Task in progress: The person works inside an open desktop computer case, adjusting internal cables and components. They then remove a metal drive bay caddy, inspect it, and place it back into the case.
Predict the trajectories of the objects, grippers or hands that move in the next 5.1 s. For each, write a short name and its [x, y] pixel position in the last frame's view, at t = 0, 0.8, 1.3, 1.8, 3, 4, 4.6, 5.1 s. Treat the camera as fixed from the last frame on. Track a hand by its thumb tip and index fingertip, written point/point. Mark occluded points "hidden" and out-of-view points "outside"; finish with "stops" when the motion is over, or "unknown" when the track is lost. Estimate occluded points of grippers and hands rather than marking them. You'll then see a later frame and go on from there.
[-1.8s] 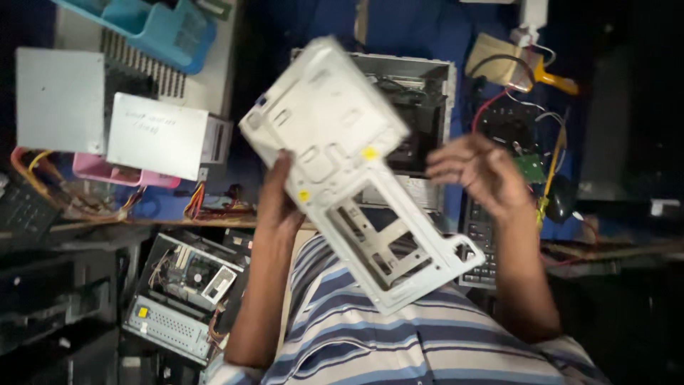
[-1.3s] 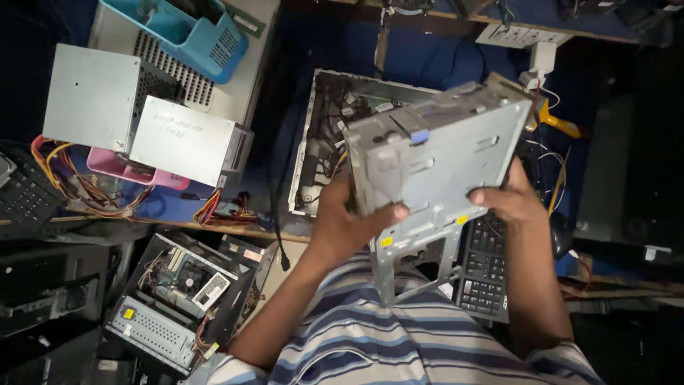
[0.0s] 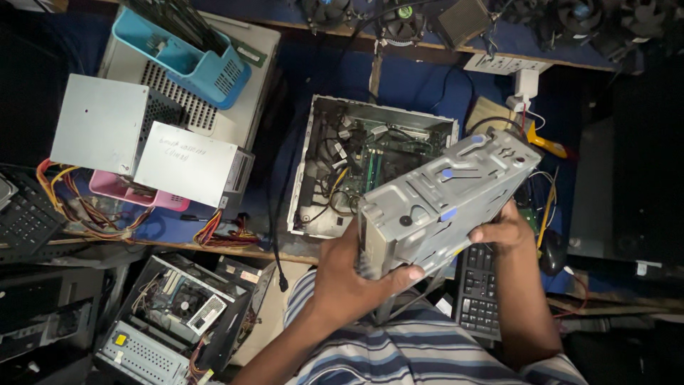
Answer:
silver metal drive bay caddy: [438, 219] [418, 218] [404, 170] [404, 166] [393, 188] [431, 143] [367, 184] [357, 177]
left hand: [420, 274]/[390, 213] [392, 245]/[372, 202] [359, 126]/[362, 123] [358, 127]/[363, 130] [358, 172]/[356, 165] [403, 290]/[410, 272] [311, 266]/[291, 242] [311, 262]/[301, 248]
right hand: [477, 238]/[459, 179] [459, 223]/[454, 173] [444, 135]/[430, 131] [444, 141]/[428, 139] [445, 144]/[450, 122] [456, 142]/[458, 131] [385, 172]/[383, 173] [372, 164]/[371, 164]

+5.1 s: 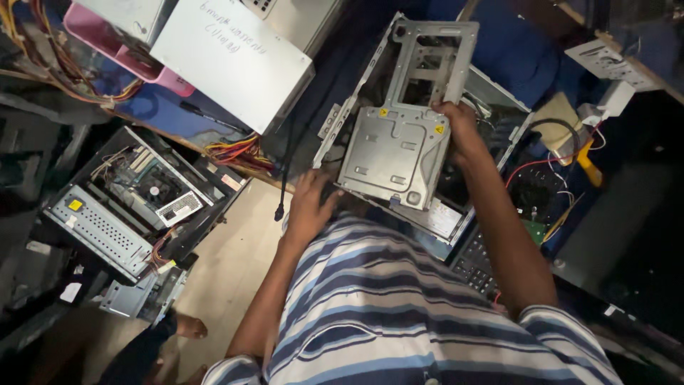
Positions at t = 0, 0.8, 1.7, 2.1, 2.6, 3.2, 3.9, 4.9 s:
silver metal drive bay caddy: [411, 115] [409, 116] [405, 109] [406, 114] [403, 130] [397, 153] [392, 178] [390, 114]
left hand: [339, 193]/[332, 174] [351, 158]/[344, 134] [391, 5]/outside [397, 25]/outside [399, 67]/[398, 32] [323, 331]/[317, 329] [292, 342]/[287, 337] [383, 30]/[387, 0]
right hand: [438, 108]/[433, 106] [431, 117]/[429, 117] [425, 136]/[427, 122] [426, 139]/[427, 127] [411, 137]/[417, 129] [345, 143]/[344, 138] [341, 150]/[339, 153] [412, 125]/[408, 121]

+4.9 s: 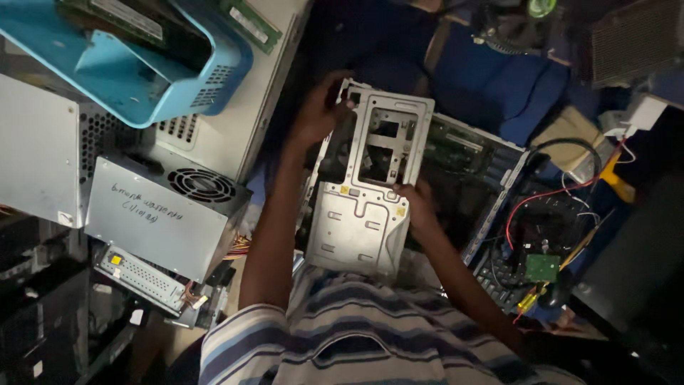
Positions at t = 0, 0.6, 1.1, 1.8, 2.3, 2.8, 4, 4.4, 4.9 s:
silver metal drive bay caddy: [371, 187] [371, 181] [373, 184] [371, 188] [371, 187] [374, 192] [358, 194] [353, 193] [351, 193]
left hand: [351, 108]/[351, 77] [353, 111]/[350, 71] [350, 113]/[345, 75] [349, 116]/[352, 78] [350, 118]/[352, 80] [296, 249]/[287, 228] [308, 261]/[287, 242] [304, 261]/[286, 240] [303, 257]/[286, 236]
right hand: [398, 189]/[395, 182] [398, 190]/[396, 175] [398, 192]/[398, 176] [386, 209]/[395, 188] [389, 210]/[399, 190] [392, 210]/[403, 191] [373, 209]/[397, 189] [367, 211]/[387, 195] [363, 208]/[381, 192]

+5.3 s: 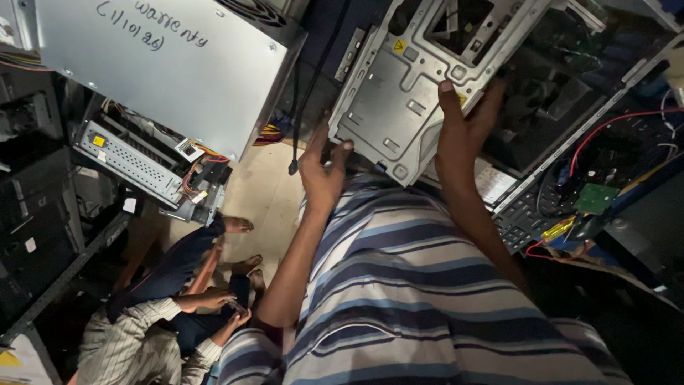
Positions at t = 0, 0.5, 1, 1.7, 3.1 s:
silver metal drive bay caddy: [431, 62] [433, 64] [433, 67] [430, 65] [453, 33]
black hard drive with green circuit board: [602, 175] [602, 175] [602, 175] [602, 175] [584, 163]
left hand: [346, 145]/[329, 117] [351, 148]/[323, 110] [352, 152]/[329, 115] [354, 152]/[327, 118] [473, 116]/[475, 54]
right hand: [446, 86]/[477, 67] [444, 91]/[485, 59] [444, 94]/[479, 60] [446, 93]/[474, 68] [576, 182]/[637, 193]

